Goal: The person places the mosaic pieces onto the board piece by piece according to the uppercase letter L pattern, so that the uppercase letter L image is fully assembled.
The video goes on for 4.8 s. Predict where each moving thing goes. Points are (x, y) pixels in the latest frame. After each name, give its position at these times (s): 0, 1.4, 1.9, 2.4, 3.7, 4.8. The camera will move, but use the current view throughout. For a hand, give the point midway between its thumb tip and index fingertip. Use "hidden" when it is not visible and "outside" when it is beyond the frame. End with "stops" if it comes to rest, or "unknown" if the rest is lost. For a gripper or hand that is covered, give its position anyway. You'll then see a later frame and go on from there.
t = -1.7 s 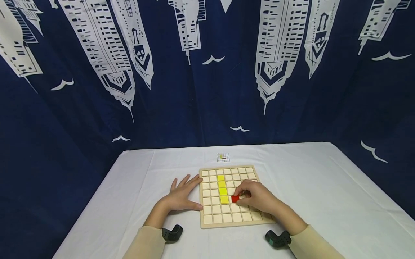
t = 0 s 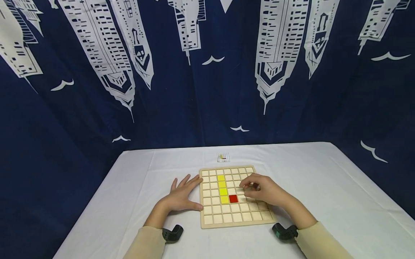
red square mosaic tile: hidden (271, 198) (270, 197) (269, 194) (256, 192) (243, 197)
right hand: (248, 191) (275, 198) (274, 198) (273, 196) (259, 193) (248, 199)

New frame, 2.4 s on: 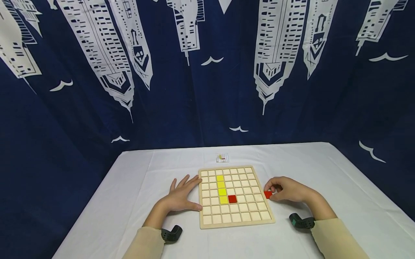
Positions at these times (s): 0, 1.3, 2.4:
red square mosaic tile: (268, 194) (255, 192) (242, 198)
right hand: (272, 196) (258, 193) (246, 199)

